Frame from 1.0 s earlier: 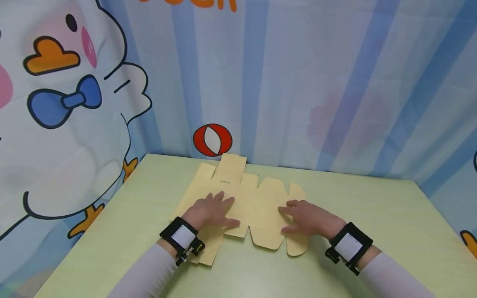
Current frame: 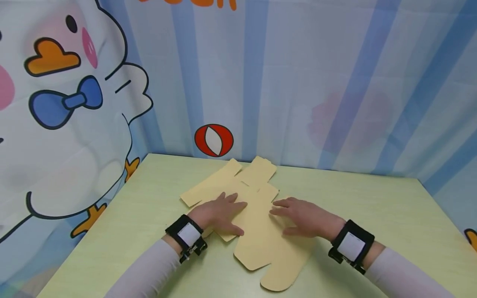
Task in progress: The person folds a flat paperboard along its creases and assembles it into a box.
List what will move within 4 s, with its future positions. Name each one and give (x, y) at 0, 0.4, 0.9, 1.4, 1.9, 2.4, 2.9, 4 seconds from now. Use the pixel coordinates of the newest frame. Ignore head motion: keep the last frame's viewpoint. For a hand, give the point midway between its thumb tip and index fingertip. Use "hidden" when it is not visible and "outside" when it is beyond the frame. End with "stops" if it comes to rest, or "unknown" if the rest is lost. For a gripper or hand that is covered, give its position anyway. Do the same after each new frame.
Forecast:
tan die-cut paperboard box blank: (252, 214) (256, 214) (265, 212) (270, 212) (267, 210) stops
left hand: (245, 213) (246, 215) (252, 222) (258, 229) (254, 210) (237, 173) (236, 172) (235, 168)
right hand: (275, 217) (272, 225) (274, 227) (278, 219) (272, 216) stops

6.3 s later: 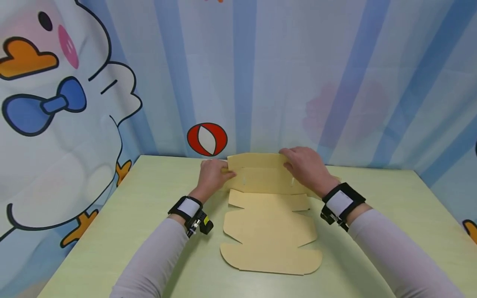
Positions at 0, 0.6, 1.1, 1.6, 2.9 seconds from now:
right hand: (279, 158) (283, 167) (281, 171) stops

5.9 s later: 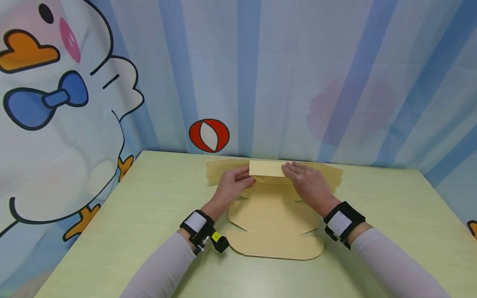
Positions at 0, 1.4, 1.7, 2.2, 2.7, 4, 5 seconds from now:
left hand: (252, 172) (241, 181) (246, 180) (255, 186) (255, 188) (251, 188) (230, 162)

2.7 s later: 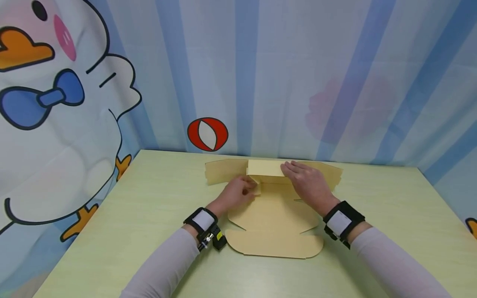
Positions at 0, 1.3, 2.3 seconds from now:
left hand: (254, 187) (250, 187) (229, 161)

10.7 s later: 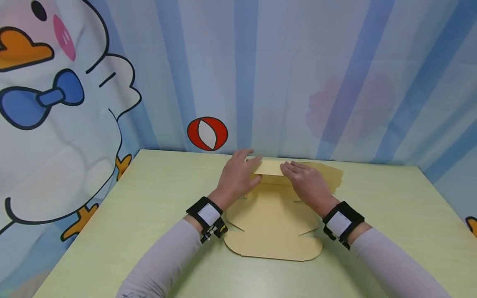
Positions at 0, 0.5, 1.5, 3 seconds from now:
tan die-cut paperboard box blank: (271, 202) (271, 202) (262, 197) (262, 197)
left hand: (260, 165) (268, 170) (261, 166) (262, 168)

